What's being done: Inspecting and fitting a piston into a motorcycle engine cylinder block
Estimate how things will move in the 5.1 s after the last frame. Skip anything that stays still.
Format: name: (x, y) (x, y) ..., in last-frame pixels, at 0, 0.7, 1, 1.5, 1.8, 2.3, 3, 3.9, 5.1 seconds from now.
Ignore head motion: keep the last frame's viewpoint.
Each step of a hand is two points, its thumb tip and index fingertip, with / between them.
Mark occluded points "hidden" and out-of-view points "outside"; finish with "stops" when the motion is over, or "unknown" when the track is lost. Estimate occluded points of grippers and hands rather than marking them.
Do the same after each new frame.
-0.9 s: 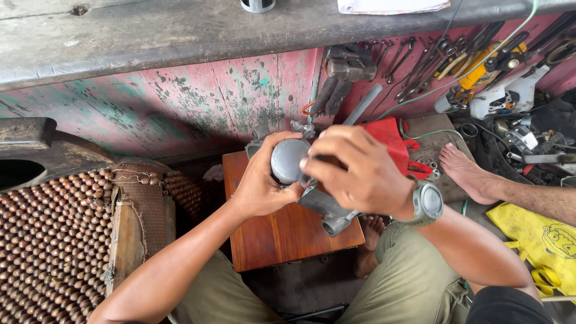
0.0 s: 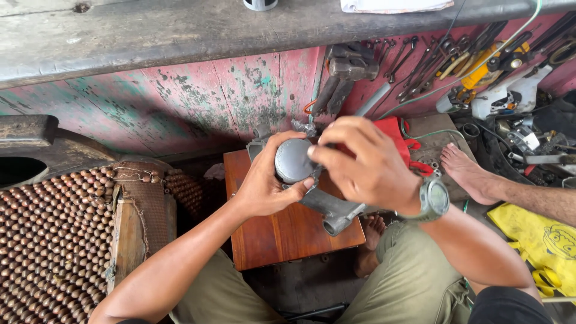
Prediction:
grey metal piston: (294, 160) (297, 162) (300, 165) (295, 160) (297, 160) (306, 170) (308, 168) (308, 171) (301, 166)
long flat metal file: (357, 115) (358, 116) (361, 114) (354, 121) (359, 116) (362, 113) (359, 112) (353, 119) (347, 126)
left hand: (310, 181)/(302, 137) (312, 184)/(305, 139) (314, 187)/(308, 143) (311, 184)/(304, 138) (310, 182)/(302, 133) (317, 190)/(314, 147) (323, 192)/(314, 143) (325, 196)/(316, 148) (321, 185)/(317, 143)
right hand: (325, 161)/(313, 148) (325, 165)/(313, 155) (329, 157)/(316, 147) (321, 169)/(311, 158) (327, 159)/(316, 150) (328, 149)/(316, 143) (327, 145)/(317, 138) (324, 154)/(309, 147) (320, 171)/(308, 165)

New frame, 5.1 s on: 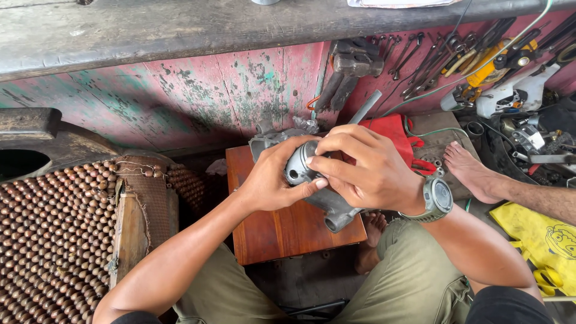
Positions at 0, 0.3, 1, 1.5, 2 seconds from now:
left hand: (324, 182)/(320, 140) (325, 181)/(319, 140) (320, 172)/(311, 134) (326, 183)/(321, 140) (319, 178)/(311, 132)

